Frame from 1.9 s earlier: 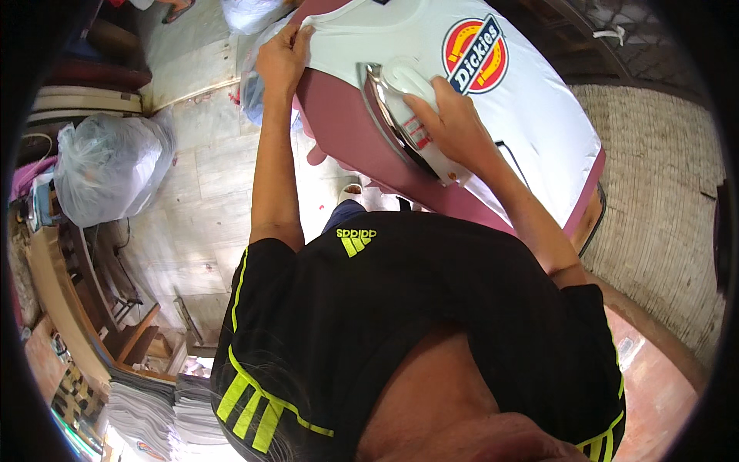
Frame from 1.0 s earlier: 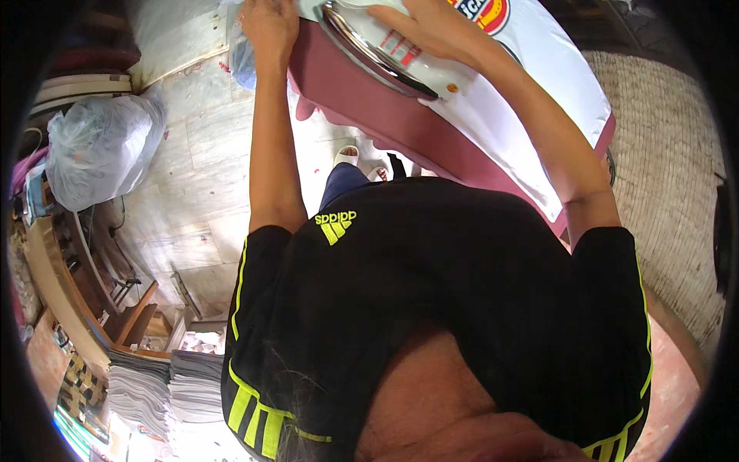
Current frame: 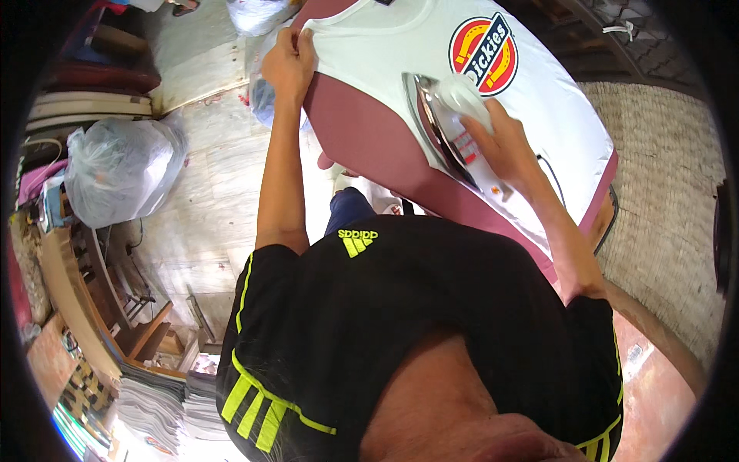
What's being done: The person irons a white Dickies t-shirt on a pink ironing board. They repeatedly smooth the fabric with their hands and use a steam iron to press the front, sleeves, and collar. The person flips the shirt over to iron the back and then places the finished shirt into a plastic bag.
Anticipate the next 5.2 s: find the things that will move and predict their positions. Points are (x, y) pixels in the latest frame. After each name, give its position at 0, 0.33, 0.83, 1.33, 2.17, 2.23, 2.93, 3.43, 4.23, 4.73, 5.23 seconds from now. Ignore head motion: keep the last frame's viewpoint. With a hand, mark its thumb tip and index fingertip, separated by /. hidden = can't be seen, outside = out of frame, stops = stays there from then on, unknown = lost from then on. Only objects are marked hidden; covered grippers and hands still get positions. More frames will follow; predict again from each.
white and chrome clothes iron: (456, 133) (467, 158) (406, 103) (395, 92) (349, 64) (363, 72) (466, 153) (518, 165) (547, 117) (548, 114) (517, 196)
left hand: (311, 31)/(300, 39) (320, 33)/(309, 42) (316, 33)/(310, 40) (317, 34)/(311, 38) (265, 54)/(274, 52) (276, 48)/(287, 43) (374, 72)/(351, 39) (458, 152)/(467, 110) (462, 125)/(460, 78) (456, 129)/(448, 93) (448, 123)/(438, 82)
right hand: (464, 118)/(478, 117) (480, 164)/(493, 157) (412, 111)/(434, 104) (404, 98)/(422, 88) (349, 50)/(372, 42) (364, 58)/(386, 49) (473, 166)/(490, 162) (540, 161)/(535, 169) (572, 92)/(570, 100) (571, 77)/(568, 83) (528, 199)/(535, 189)

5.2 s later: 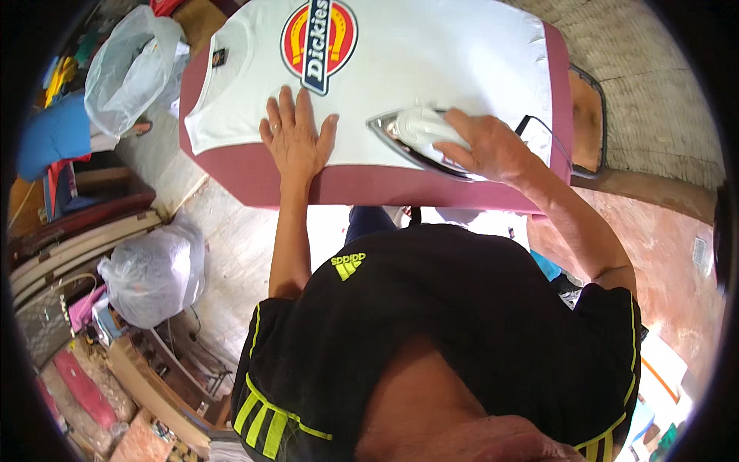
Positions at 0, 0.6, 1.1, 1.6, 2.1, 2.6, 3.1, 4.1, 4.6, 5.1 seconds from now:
white and chrome clothes iron: (427, 141) (506, 43) (504, 152) (536, 37) (556, 77) (553, 78) (545, 88) (533, 113) (494, 120) (550, 163)
left hand: (333, 117)/(301, 91) (360, 121)/(334, 83) (393, 114)/(361, 77) (410, 129)/(396, 87) (520, 228)/(537, 198) (517, 229)/(537, 200) (520, 221)/(537, 204) (367, 136)/(327, 111) stops
right hand: (439, 136)/(448, 119) (494, 2)/(504, 1) (503, 168)/(512, 150) outside (548, 48)/(557, 43) (551, 45)/(560, 42) (546, 52)/(557, 49) (518, 67)/(529, 61) (479, 108)/(489, 92) (556, 162)/(558, 148)

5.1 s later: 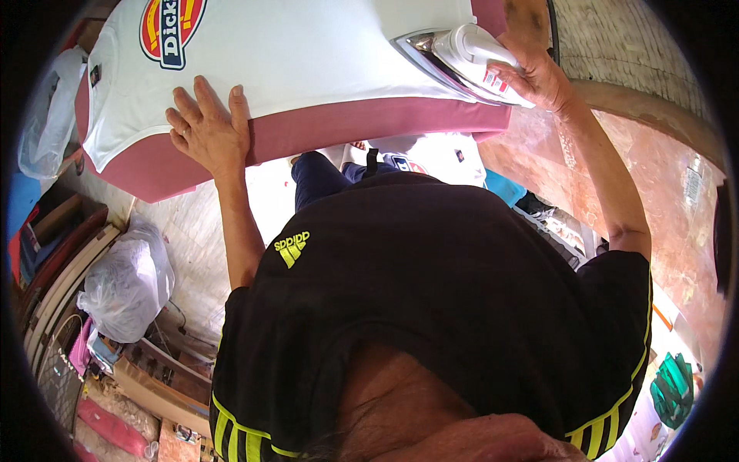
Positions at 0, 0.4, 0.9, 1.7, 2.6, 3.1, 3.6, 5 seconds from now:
white and chrome clothes iron: (468, 65) (354, 64) (231, 105) outside (520, 94) (531, 43) (549, 40) (549, 40)
white sleeveless Dickies t-shirt: (260, 23) (260, 23) (260, 23) (260, 23) (260, 23) (279, 6) outside (269, 1)
left hand: (242, 89)/(199, 78) (234, 98)/(187, 98) (168, 121)/(157, 108) (227, 51)/(191, 27) (339, 0)/outside (446, 9)/(456, 9) outside (125, 159)/(130, 132)
right hand: (485, 66)/(486, 49) (364, 66)/(368, 41) (231, 109)/(241, 76) outside (539, 74)/(542, 68) (547, 22)/(556, 22) (417, 32)/(408, 22) (482, 99)/(476, 78)

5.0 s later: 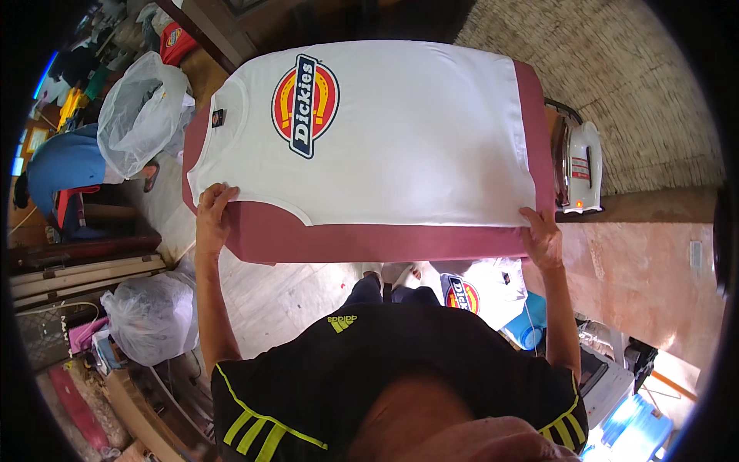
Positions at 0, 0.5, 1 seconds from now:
left hand: (221, 210)/(235, 189) (210, 196)/(216, 181) (199, 214)/(202, 202)
right hand: (529, 228)/(526, 211) (551, 198)/(545, 188) (568, 220)/(564, 210)

